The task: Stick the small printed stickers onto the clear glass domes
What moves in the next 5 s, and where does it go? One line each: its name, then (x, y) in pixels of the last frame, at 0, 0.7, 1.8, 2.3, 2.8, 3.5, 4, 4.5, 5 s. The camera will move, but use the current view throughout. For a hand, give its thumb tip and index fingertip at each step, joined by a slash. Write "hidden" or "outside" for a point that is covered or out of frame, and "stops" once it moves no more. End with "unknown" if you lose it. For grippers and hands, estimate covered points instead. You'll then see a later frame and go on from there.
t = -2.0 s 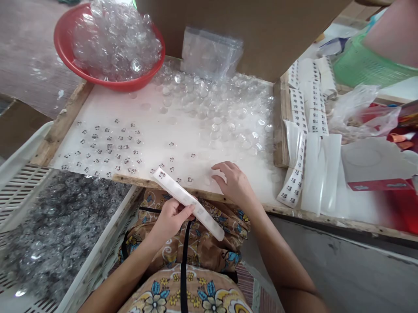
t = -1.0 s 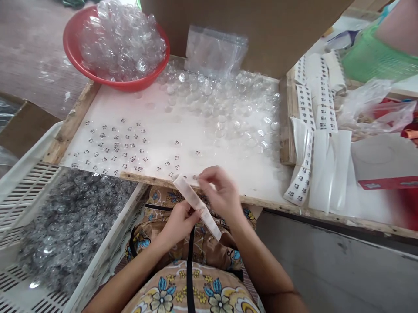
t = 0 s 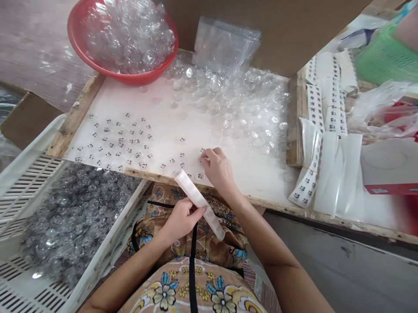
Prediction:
nearly empty white sticker backing strip: (200, 204) (186, 241) (398, 155) hidden hidden hidden hidden hidden hidden
white strip of printed stickers: hidden hidden (197, 190) (199, 187) (169, 186) (166, 183) stops
left hand: (207, 208)/(208, 210) (185, 215)/(186, 218) (207, 196)/(206, 191) (206, 192)/(207, 189) (183, 187)/(182, 182) (176, 185)/(175, 180) (179, 187)/(180, 184) (180, 183)/(179, 177) (179, 184)/(178, 180)
right hand: (204, 158)/(201, 158) (199, 175)/(190, 164) (397, 182)/(397, 185) (306, 173)/(306, 168) (225, 192)/(222, 192) (222, 176)/(223, 177) (224, 177)/(219, 174) (228, 168)/(229, 171) (228, 160)/(229, 161)

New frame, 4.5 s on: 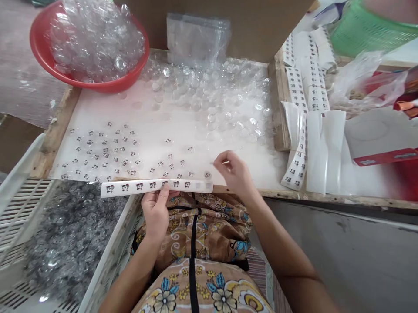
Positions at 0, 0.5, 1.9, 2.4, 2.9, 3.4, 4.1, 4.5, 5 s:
white strip of printed stickers: (157, 185) (156, 187) (164, 193) (180, 187) (162, 187) (170, 187) stops
left hand: (168, 186)/(167, 181) (167, 188)/(167, 183) (168, 193)/(169, 189) (185, 188)/(184, 183) (168, 187)/(168, 181) (177, 189)/(176, 183) (181, 188)/(181, 180) (178, 190)/(178, 185) (177, 189)/(179, 186)
right hand: (214, 164)/(216, 167) (216, 156)/(217, 156) (211, 150)/(215, 150) (207, 146)/(207, 146) (196, 152)/(193, 150) (227, 164)/(223, 164) (210, 178)/(208, 181) (230, 160)/(231, 162) (226, 164)/(222, 156)

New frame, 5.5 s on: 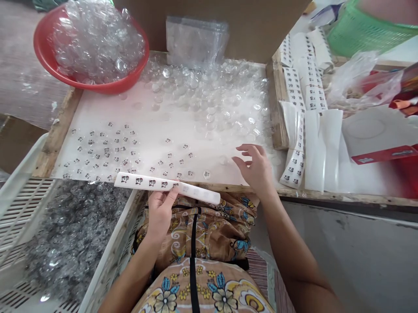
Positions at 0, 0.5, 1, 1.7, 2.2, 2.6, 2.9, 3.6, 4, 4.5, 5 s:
white strip of printed stickers: (168, 186) (168, 185) (168, 187) (166, 185) (177, 185) (175, 187) (172, 186) (166, 201) (168, 201) (168, 201) (166, 194)
left hand: (178, 188)/(179, 184) (177, 188)/(178, 184) (177, 188)/(179, 184) (175, 187)/(176, 184) (188, 188)/(190, 182) (187, 189)/(190, 186) (184, 189)/(188, 186) (186, 196)/(192, 196) (187, 198)/(193, 196) (186, 197)/(193, 196) (180, 192)/(185, 191)
right hand: (234, 157)/(235, 151) (224, 158)/(226, 160) (225, 158)/(225, 152) (197, 154)/(194, 157) (191, 173)/(192, 176) (193, 178)/(193, 181) (190, 179)/(193, 180) (190, 182)/(197, 184) (190, 185)/(196, 186) (188, 188)/(191, 185) (190, 159)/(188, 159)

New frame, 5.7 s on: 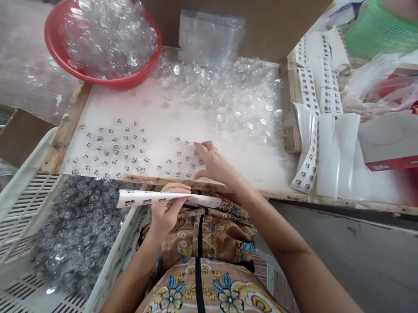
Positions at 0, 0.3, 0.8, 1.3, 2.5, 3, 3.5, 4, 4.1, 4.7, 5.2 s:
white strip of printed stickers: (170, 197) (146, 201) (161, 190) (167, 189) (169, 186) (174, 186) (175, 187) (175, 188) (178, 189) (176, 180) (181, 188)
small clear glass dome: hidden hidden hidden hidden hidden (198, 166) (200, 165) (182, 162) stops
left hand: (185, 196)/(191, 195) (167, 198)/(171, 197) (171, 190)/(174, 188) (174, 190)/(176, 186) (173, 187)/(176, 181) (165, 184)/(172, 182) (166, 186)/(171, 184) (168, 187)/(174, 184) (170, 186)/(177, 184) (172, 177)/(172, 166) (175, 184)/(181, 184)
right hand: (193, 177)/(189, 145) (153, 171)/(142, 148) (202, 164)/(195, 156) (209, 154)/(203, 147) (179, 184)/(174, 183) (202, 162)/(204, 164) (204, 164)/(203, 167) (205, 147)/(201, 142) (219, 142)/(218, 134) (201, 159)/(196, 150) (210, 159)/(208, 153)

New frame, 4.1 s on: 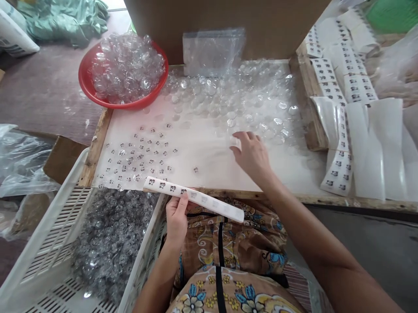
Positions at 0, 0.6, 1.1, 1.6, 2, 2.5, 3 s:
white strip of printed stickers: (194, 197) (191, 188) (197, 195) (195, 194) (195, 196) (197, 194) (201, 197)
left hand: (186, 194)/(192, 192) (187, 185)/(186, 174) (190, 192)/(196, 191) (188, 192)/(194, 190) (188, 194)/(194, 193) (192, 192)/(197, 194) (195, 195)/(200, 196)
right hand: (231, 147)/(228, 139) (214, 166)/(208, 156) (223, 164)/(220, 158) (219, 160)/(213, 161) (209, 162)/(198, 159) (239, 160)/(232, 159) (227, 164)/(222, 158)

